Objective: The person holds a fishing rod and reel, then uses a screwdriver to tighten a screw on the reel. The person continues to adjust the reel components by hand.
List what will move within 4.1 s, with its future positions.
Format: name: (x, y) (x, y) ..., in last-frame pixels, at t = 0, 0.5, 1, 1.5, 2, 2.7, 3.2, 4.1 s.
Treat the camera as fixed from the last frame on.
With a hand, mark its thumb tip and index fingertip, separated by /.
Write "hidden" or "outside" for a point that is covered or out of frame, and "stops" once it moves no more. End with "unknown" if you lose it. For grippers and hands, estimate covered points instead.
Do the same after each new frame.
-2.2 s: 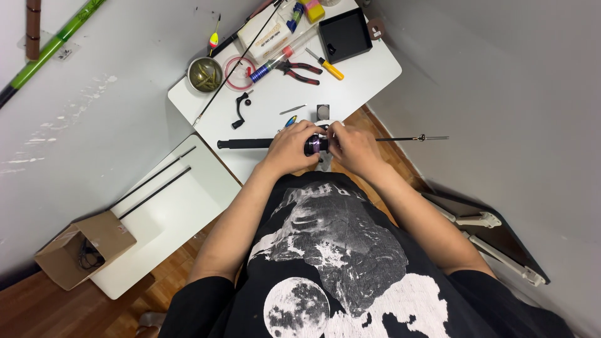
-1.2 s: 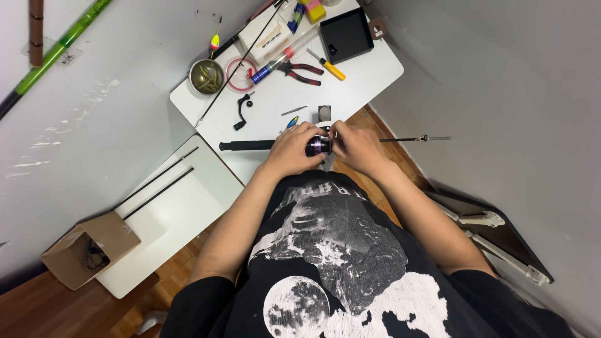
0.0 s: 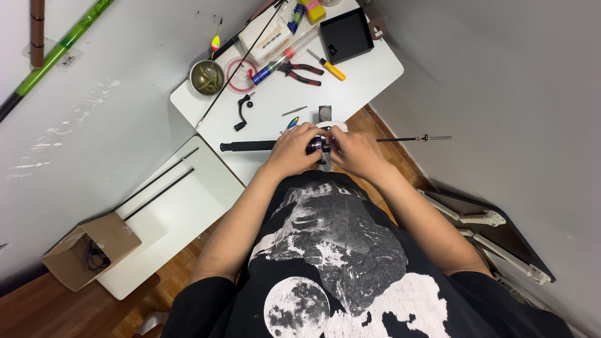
right hand: (332, 148)/(333, 140) (330, 148)/(332, 141) (331, 156)/(335, 150) (330, 156)/(336, 153) (327, 153)/(331, 150) (329, 155)/(332, 153) (328, 152)/(331, 144) (330, 150)/(332, 146)

